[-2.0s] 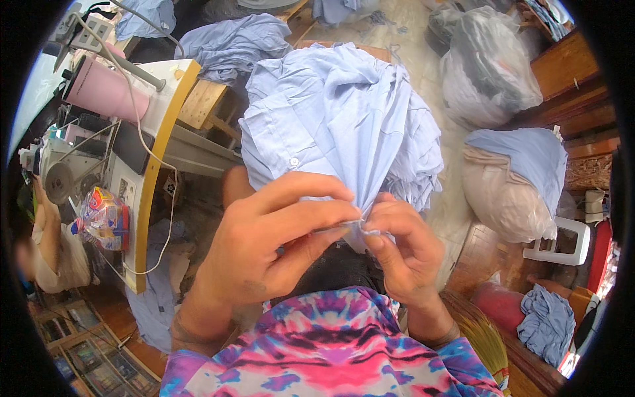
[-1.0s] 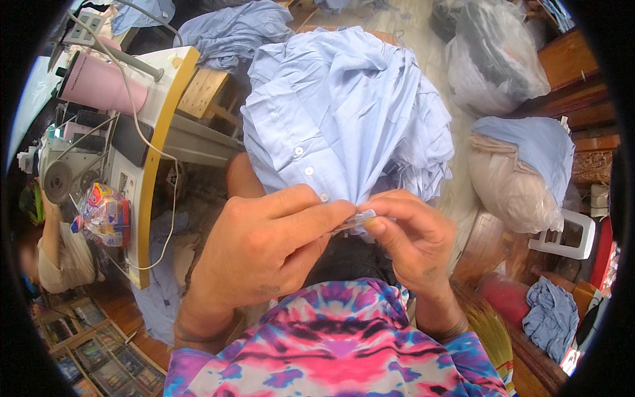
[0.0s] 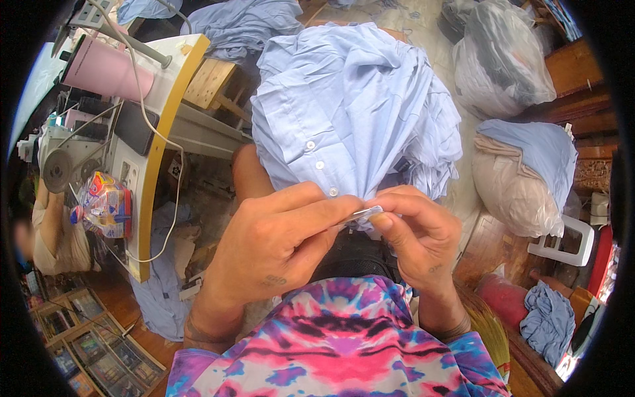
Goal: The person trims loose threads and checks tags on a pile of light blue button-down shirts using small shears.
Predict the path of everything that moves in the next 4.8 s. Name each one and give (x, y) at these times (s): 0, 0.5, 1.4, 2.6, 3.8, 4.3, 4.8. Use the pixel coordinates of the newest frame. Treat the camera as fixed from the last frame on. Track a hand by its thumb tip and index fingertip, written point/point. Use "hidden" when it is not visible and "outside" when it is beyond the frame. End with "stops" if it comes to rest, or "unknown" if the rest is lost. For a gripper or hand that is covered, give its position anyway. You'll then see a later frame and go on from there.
red-handled thread snips: (349, 219) (350, 216) (329, 229) (312, 226) (331, 203) (324, 240) (292, 188)
light blue button-down shirt: (347, 117) (345, 117) (323, 123) (304, 133) (315, 123) (312, 125) (310, 123)
left hand: (335, 221)/(351, 203) (338, 222)/(350, 205) (342, 238)/(354, 225) (323, 227)/(318, 211) (319, 213)/(348, 236) (301, 211)/(347, 231) (302, 190)/(317, 193)
right hand: (373, 216)/(371, 204) (368, 213)/(366, 203) (363, 206)/(365, 195) (336, 198)/(338, 200) (352, 198)/(352, 187) (346, 199)/(348, 193) (340, 202)/(339, 199)

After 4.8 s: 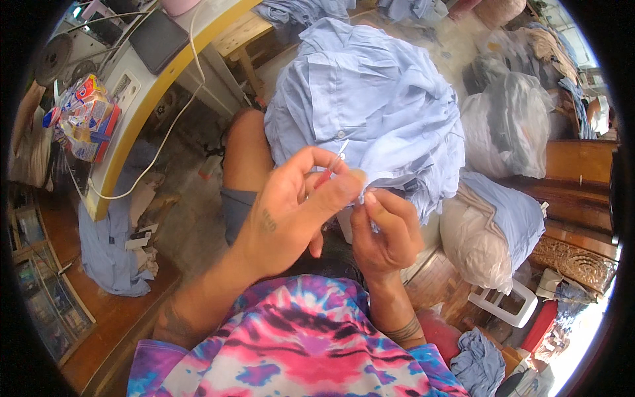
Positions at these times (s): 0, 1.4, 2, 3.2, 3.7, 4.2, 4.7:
red-handled thread snips: (328, 171) (336, 185) (335, 194) (337, 177) (327, 183) (350, 216) (344, 210)
light blue button-down shirt: (361, 115) (395, 124) (396, 124) (395, 121) (386, 120) (377, 118) (371, 115)
left hand: (347, 176)/(347, 184) (367, 197)/(359, 190) (366, 206)/(363, 201) (371, 199)/(363, 193) (358, 196)/(355, 186) (358, 227)/(356, 232) (355, 219)/(355, 218)
right hand: (356, 200)/(364, 198) (374, 214)/(379, 207) (390, 219)/(386, 209) (382, 218)/(386, 201) (390, 202)/(372, 192) (384, 199)/(362, 194) (375, 203)/(365, 193)

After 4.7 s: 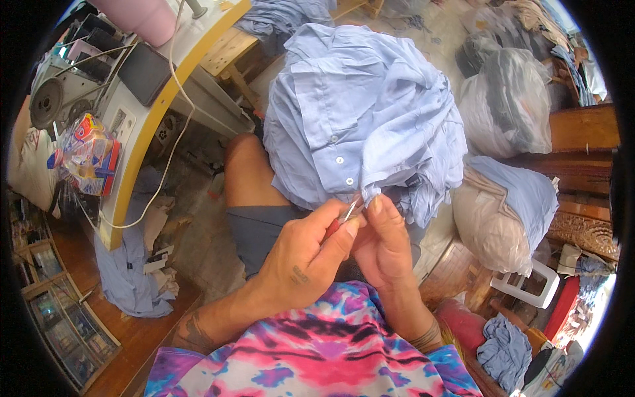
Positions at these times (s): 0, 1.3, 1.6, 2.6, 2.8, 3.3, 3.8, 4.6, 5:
red-handled thread snips: (343, 216) (330, 191) (333, 195) (323, 192) (330, 176) (330, 178) (320, 36) (311, 122) (302, 110)
light blue button-down shirt: (359, 117) (363, 117) (369, 119) (377, 117) (381, 115) (392, 114) (374, 111) (374, 114) (372, 118)
left hand: (354, 224)/(356, 223) (371, 196)/(358, 202) (367, 199)/(361, 202) (362, 197)/(362, 192) (367, 190)/(369, 171) (362, 177)/(371, 160) (350, 49)/(339, 49) (319, 141)/(323, 121) (324, 124)/(319, 107)
right hand: (376, 205)/(364, 196) (373, 212)/(378, 197) (370, 219)/(375, 206) (367, 209)/(383, 185) (373, 203)/(370, 189) (410, 179)/(391, 156) (358, 173)/(372, 151) (341, 178)/(355, 167) (377, 174)/(384, 170)

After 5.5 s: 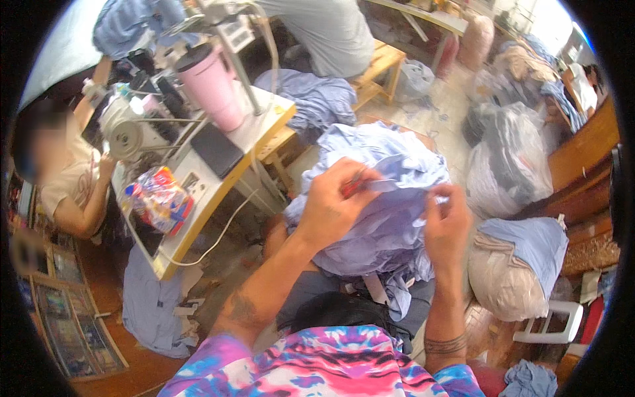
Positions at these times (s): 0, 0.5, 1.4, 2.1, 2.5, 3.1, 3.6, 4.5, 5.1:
red-handled thread snips: (353, 184) (341, 265) (358, 265) (357, 268) (357, 267) (348, 259) (340, 252) (362, 270) (360, 270)
left hand: (374, 195)/(373, 182) (354, 248)/(366, 246) (353, 265)/(364, 272) (351, 269)/(362, 274) (352, 268)/(361, 274) (346, 262)/(352, 268) (360, 252)/(359, 259) (357, 272)/(369, 284) (355, 272)/(365, 285)
right hand: (429, 198)/(435, 195) (386, 249)/(373, 250) (378, 260)/(374, 252) (376, 261)/(371, 251) (373, 260)/(368, 253) (373, 260)/(372, 255) (373, 267)/(377, 256) (376, 268)/(400, 262) (374, 268)/(399, 265)

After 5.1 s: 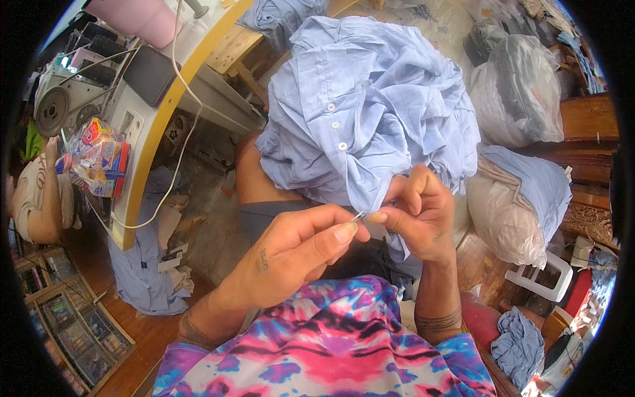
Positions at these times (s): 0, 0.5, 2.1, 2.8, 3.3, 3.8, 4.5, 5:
red-handled thread snips: (355, 217) (351, 222) (315, 188) (327, 173) (326, 192) (314, 179) (305, 169) (278, 164)
light blue button-down shirt: (365, 114) (368, 117) (404, 96) (405, 93) (381, 93) (389, 99) (390, 96) (389, 94)
left hand: (346, 223)/(362, 237) (343, 223)/(351, 242) (349, 182)/(340, 176) (343, 167)/(345, 152) (344, 183)/(346, 166) (332, 175)/(330, 166) (331, 178)/(322, 177) (309, 159)/(305, 154)
right hand: (376, 210)/(412, 207) (373, 218)/(412, 214) (369, 183)/(367, 174) (379, 176)/(387, 173) (370, 178)/(381, 180) (354, 183)/(366, 181) (356, 185)/(345, 189) (356, 158)/(339, 167)

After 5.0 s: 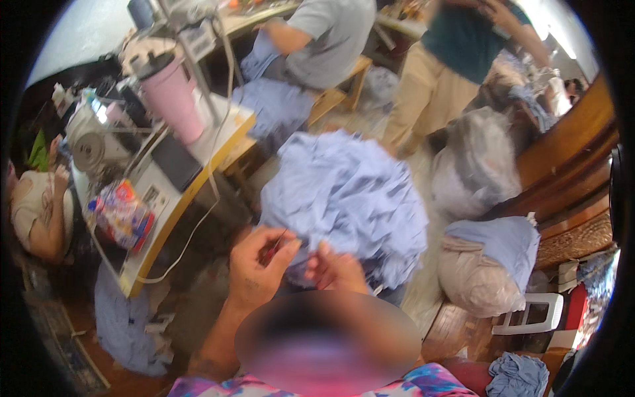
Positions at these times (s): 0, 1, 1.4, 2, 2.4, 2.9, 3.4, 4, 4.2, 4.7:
red-handled thread snips: (270, 250) (275, 257) (277, 259) (271, 246) (287, 271) (287, 276) (283, 275) (280, 269) (280, 262) (263, 262)
light blue button-down shirt: (341, 202) (336, 188) (339, 188) (338, 197) (315, 205) stops
left hand: (290, 247)/(288, 244) (290, 260)/(290, 249) (295, 258)/(289, 247) (285, 252)/(289, 244) (299, 272)/(302, 252) (305, 279)/(297, 252) (297, 278)/(294, 254) (292, 272)/(293, 254) (288, 268)/(294, 256) (287, 263)/(283, 249)
right hand: (321, 247)/(310, 253) (305, 254)/(302, 252) (303, 255)/(300, 257) (321, 239)/(307, 240) (326, 240)/(306, 242) (323, 242)/(300, 240) (318, 244)/(298, 242) (307, 246)/(299, 239) (304, 248)/(300, 238) (309, 246)/(304, 238)

